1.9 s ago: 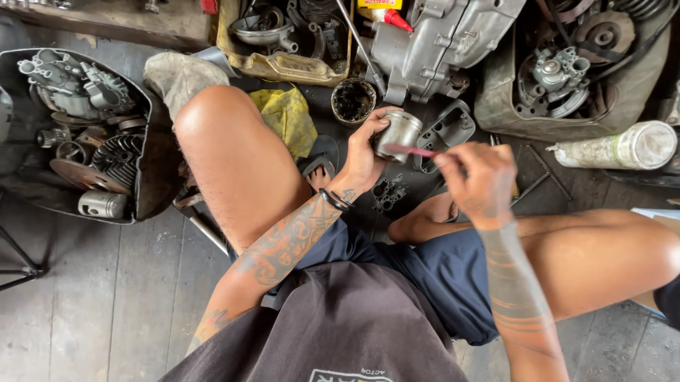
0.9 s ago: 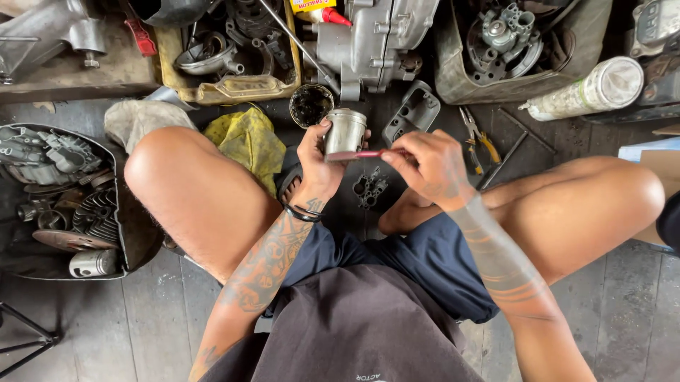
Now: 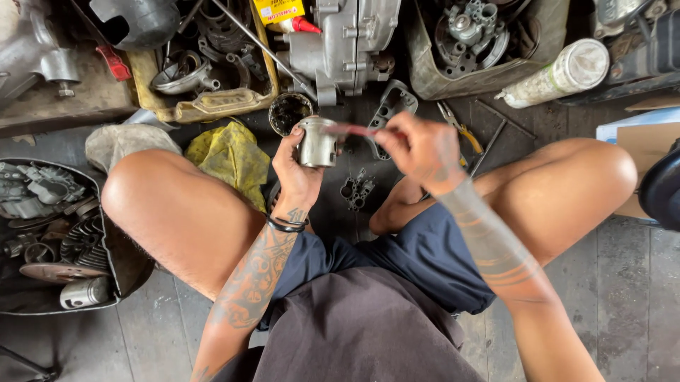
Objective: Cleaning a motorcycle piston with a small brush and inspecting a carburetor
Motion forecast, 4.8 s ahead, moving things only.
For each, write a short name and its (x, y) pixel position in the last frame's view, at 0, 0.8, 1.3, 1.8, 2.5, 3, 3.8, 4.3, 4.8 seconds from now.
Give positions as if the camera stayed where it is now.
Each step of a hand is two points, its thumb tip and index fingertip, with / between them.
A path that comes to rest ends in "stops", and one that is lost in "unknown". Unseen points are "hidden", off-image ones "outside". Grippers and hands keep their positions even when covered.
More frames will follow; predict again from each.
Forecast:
silver metal piston: (318, 142) (317, 143) (323, 141) (328, 137) (347, 114) (404, 87) (377, 95) (352, 103) (344, 191)
small red-handled brush: (361, 132) (336, 162) (375, 122) (349, 153) (354, 143) (440, 50) (452, 48) (443, 30) (397, 129)
left hand: (298, 131)/(313, 116) (298, 127)/(312, 124) (302, 134)/(313, 118) (315, 146)/(316, 113) (302, 132)/(314, 105) (346, 90)/(356, 83) (379, 141)/(380, 122) (353, 130)/(349, 60) (329, 210)/(363, 158)
right hand: (378, 135)/(392, 130) (356, 163)/(367, 156) (386, 126)/(404, 125) (364, 152)/(380, 150) (368, 142)/(383, 144) (444, 67)/(435, 80) (457, 69)/(447, 78) (447, 52)/(430, 76) (421, 131)/(421, 128)

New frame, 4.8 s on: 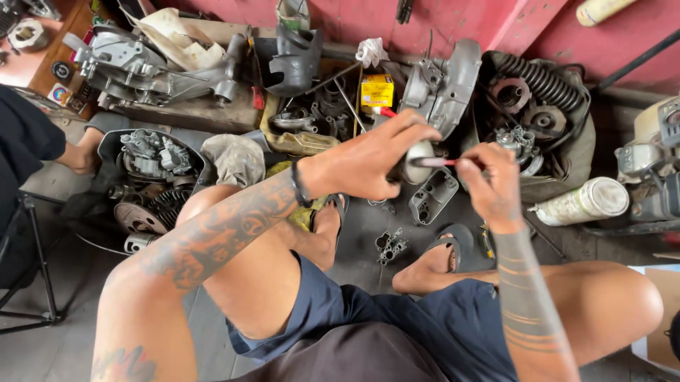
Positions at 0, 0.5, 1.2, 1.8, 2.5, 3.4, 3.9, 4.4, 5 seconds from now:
silver metal piston: (415, 162) (425, 139) (401, 96) (407, 92) (412, 108) (413, 109) (421, 113) (414, 113) (423, 123)
small red-handled brush: (444, 162) (468, 142) (451, 104) (471, 79) (462, 104) (464, 105) (462, 105) (446, 129) (449, 119)
left hand: (396, 181)/(437, 137) (406, 164)/(442, 107) (399, 124)/(411, 76) (415, 77)/(407, 72) (408, 77)/(417, 87) (419, 127)/(422, 88) (418, 137)/(426, 94) (413, 144)/(430, 90) (412, 154)/(443, 84)
right hand: (461, 165)/(460, 166) (484, 141)/(502, 141) (467, 101)/(481, 103) (485, 77)/(484, 94) (480, 104)/(480, 118) (478, 106)/(480, 124) (478, 105)/(481, 119) (459, 119)/(473, 133) (465, 109)/(478, 122)

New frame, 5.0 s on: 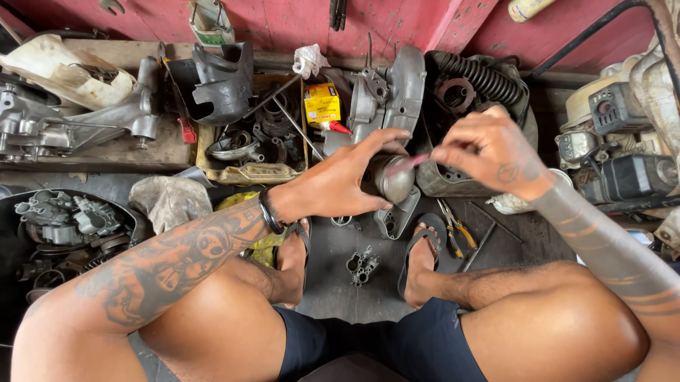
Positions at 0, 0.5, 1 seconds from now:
small red-handled brush: (419, 160) (416, 181) (418, 185)
right hand: (433, 151)/(449, 159) (426, 169)/(447, 168) (430, 175)/(447, 172)

